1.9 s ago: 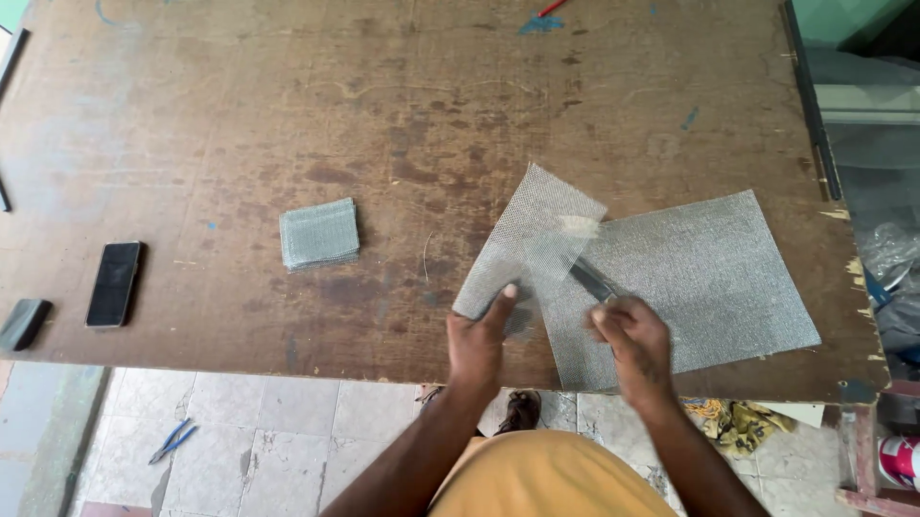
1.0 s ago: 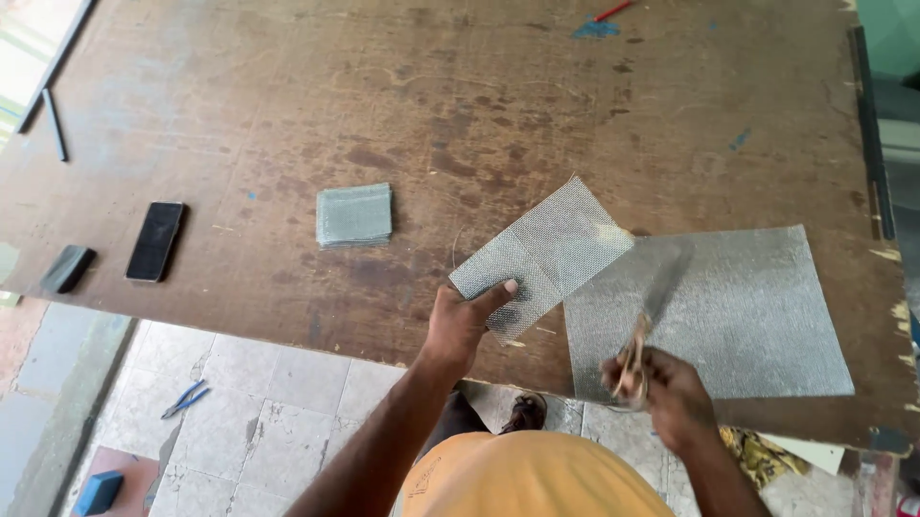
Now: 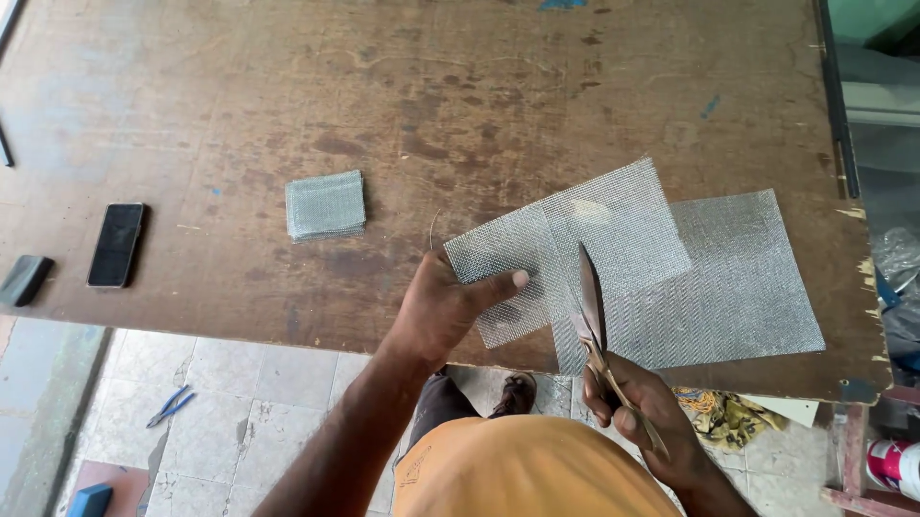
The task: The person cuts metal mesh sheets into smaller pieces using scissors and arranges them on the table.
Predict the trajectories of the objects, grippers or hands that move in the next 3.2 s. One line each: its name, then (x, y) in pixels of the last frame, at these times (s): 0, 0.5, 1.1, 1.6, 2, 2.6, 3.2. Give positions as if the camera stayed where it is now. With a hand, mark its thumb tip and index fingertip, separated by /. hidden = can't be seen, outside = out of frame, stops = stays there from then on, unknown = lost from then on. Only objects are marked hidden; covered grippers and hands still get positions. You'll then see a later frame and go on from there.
large metal scissors: (594, 345) (594, 344) (592, 346) (588, 332) (604, 302) (648, 290) (648, 290)
small wire mesh piece: (566, 253) (564, 251) (559, 258) (554, 280) (494, 287) (474, 313) (464, 315)
small wire mesh piece: hidden hidden hidden hidden (568, 257) (518, 254) (532, 238)
left hand: (524, 278)/(522, 268) (525, 277)/(522, 271) (526, 286)/(524, 273) (534, 305)/(532, 298) (508, 298)/(503, 284) (480, 318)/(479, 301) (468, 316)/(469, 302)
right hand: (622, 411)/(587, 392) (617, 404)/(593, 401) (595, 403)/(596, 409) (597, 385)/(592, 396) (597, 353)/(599, 362) (515, 308)/(515, 244) (557, 218)/(561, 222)

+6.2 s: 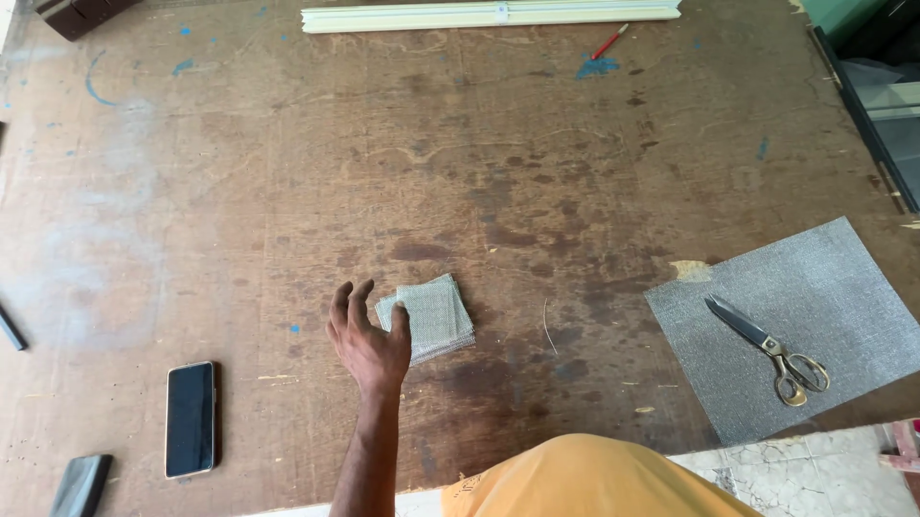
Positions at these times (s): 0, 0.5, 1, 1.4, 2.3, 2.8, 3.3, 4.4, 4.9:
large metal scissors: (770, 348) (770, 348) (770, 348) (767, 333) (816, 404) (839, 492) (799, 460) (778, 459) (775, 455)
large wire mesh sheet: (782, 325) (782, 325) (782, 325) (782, 325) (781, 307) (727, 290) (750, 298) (754, 308) (752, 309)
left hand: (398, 309)/(367, 283) (395, 307)/(367, 281) (399, 308)/(372, 282) (535, 409)/(530, 386) (709, 400)/(698, 391) (678, 400)/(664, 387) (704, 412)/(670, 391) (720, 417)/(683, 384) (718, 415)/(684, 385)

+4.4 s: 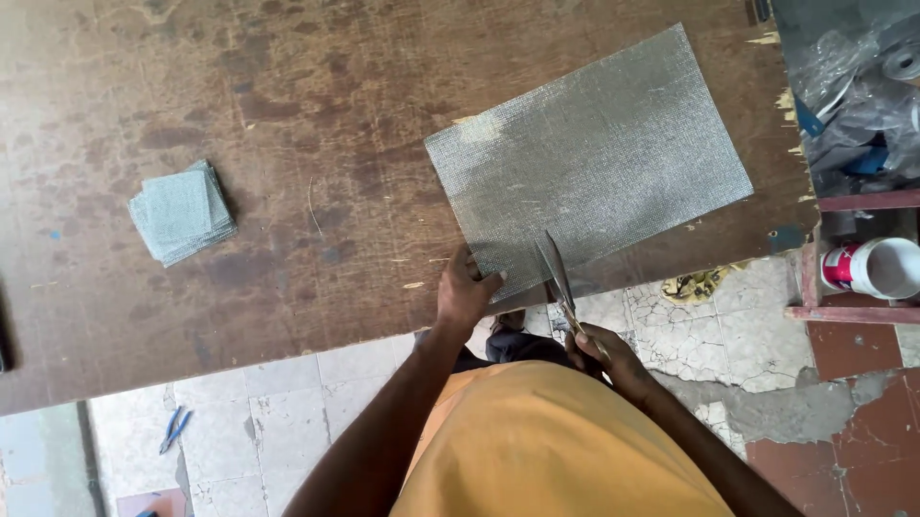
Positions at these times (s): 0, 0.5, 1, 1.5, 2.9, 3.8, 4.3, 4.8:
large metal scissors: (569, 312) (568, 308) (567, 309) (562, 302) (551, 298) (551, 292) (538, 272) (539, 277)
large wire mesh sheet: (589, 162) (588, 163) (588, 166) (587, 165) (593, 194) (593, 194) (589, 196) (586, 199)
left hand: (501, 277)/(480, 248) (501, 275)/(483, 249) (502, 276)/(483, 249) (501, 275)/(482, 246) (502, 278)/(484, 224) stops
right hand: (577, 333)/(571, 355) (576, 331)/(568, 351) (575, 329)/(569, 352) (570, 329)/(575, 353) (562, 309)/(555, 339) (556, 312)/(557, 337) (549, 289)/(557, 315) (543, 299)/(552, 320)

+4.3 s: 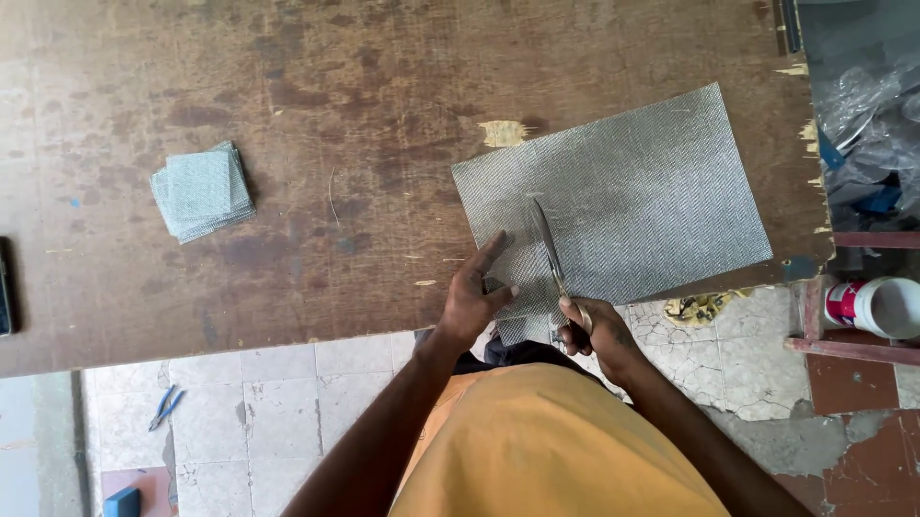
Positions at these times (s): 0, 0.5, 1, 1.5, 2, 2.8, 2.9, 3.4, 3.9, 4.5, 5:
large metal scissors: (558, 280) (558, 284) (555, 269) (551, 255) (551, 256) (540, 231) (538, 230) (540, 233) (613, 223) (652, 218) (654, 206)
large wire mesh sheet: (614, 208) (609, 214) (627, 228) (613, 223) (615, 225) (600, 223) (600, 223) (607, 223) (630, 184) stops
narrow wire mesh strip: hidden hidden hidden hidden hidden hidden hidden hidden (527, 251) (543, 189) (548, 199)
left hand: (519, 290)/(501, 233) (517, 289)/(498, 228) (517, 276)/(497, 218) (513, 272)/(491, 217) (514, 276)/(495, 221) (512, 281)/(492, 223) (510, 281)/(490, 223) (510, 282)/(490, 224) (526, 269)/(507, 210) (548, 222)/(522, 154) (536, 238)/(539, 188)
right hand: (564, 298)/(570, 324) (558, 307)/(565, 329) (559, 285)/(567, 311) (556, 273)/(574, 298) (555, 272)/(564, 297) (545, 246)/(558, 272) (544, 246)/(554, 270) (541, 254)/(554, 275) (614, 245)/(605, 261) (655, 235)/(634, 252) (660, 223)/(637, 240)

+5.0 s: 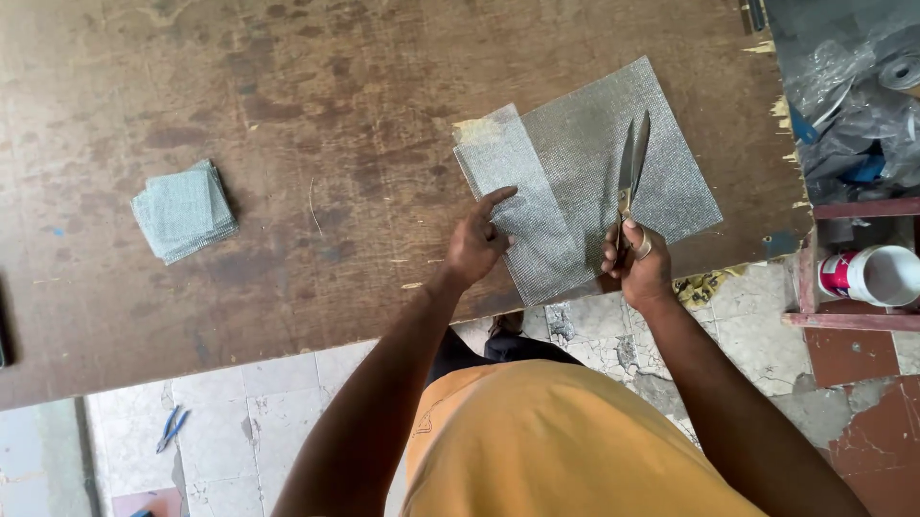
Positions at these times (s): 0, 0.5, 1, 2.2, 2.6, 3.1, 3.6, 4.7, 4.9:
large metal scissors: (625, 203) (625, 202) (635, 232) (633, 354) (624, 348) (619, 352) (614, 353) (603, 334) (592, 323)
large wire mesh sheet: (588, 181) (588, 181) (588, 181) (588, 181) (588, 181) (588, 181) (588, 181) (578, 200) (581, 202)
narrow wire mesh strip: (520, 203) (519, 208) (513, 208) (512, 207) (513, 209) (510, 211) (506, 211) (427, 206) (427, 206)
left hand: (512, 242)/(511, 192) (510, 246)/(508, 197) (510, 250)/(511, 198) (506, 248)/(507, 195) (506, 247)/(508, 195) (505, 247)/(506, 195) (497, 247)/(501, 196) (532, 275)/(521, 202) (535, 282)/(524, 203)
right hand: (632, 219)/(612, 238) (631, 219)/(612, 236) (649, 261)/(626, 276) (676, 366)/(650, 394) (658, 362)/(648, 388) (629, 375)/(639, 396) (620, 379)/(634, 399) (617, 360)/(614, 385) (601, 350)/(598, 379)

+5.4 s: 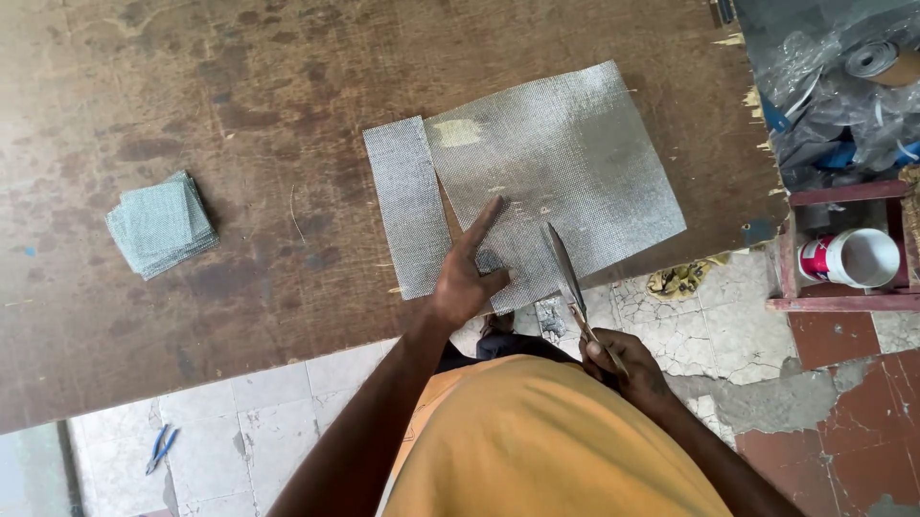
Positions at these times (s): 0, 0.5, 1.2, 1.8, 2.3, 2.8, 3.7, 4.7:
large metal scissors: (579, 314) (576, 314) (564, 300) (562, 296) (566, 286) (563, 266) (560, 253) (561, 233)
large wire mesh sheet: (553, 187) (559, 187) (562, 210) (560, 207) (570, 223) (574, 215) (575, 216) (589, 220)
left hand: (520, 275)/(500, 200) (501, 265)/(475, 193) (510, 264)/(484, 194) (507, 264)/(480, 193) (518, 283)/(500, 204) (519, 289)/(501, 209) (517, 293)/(501, 215) (519, 301)/(506, 218)
right hand: (589, 341)/(593, 369) (581, 350)/(596, 373) (574, 324)/(574, 354) (568, 321)/(565, 345) (571, 310)/(577, 339) (571, 286)/(573, 313) (566, 277)/(577, 306) (564, 249)/(569, 281)

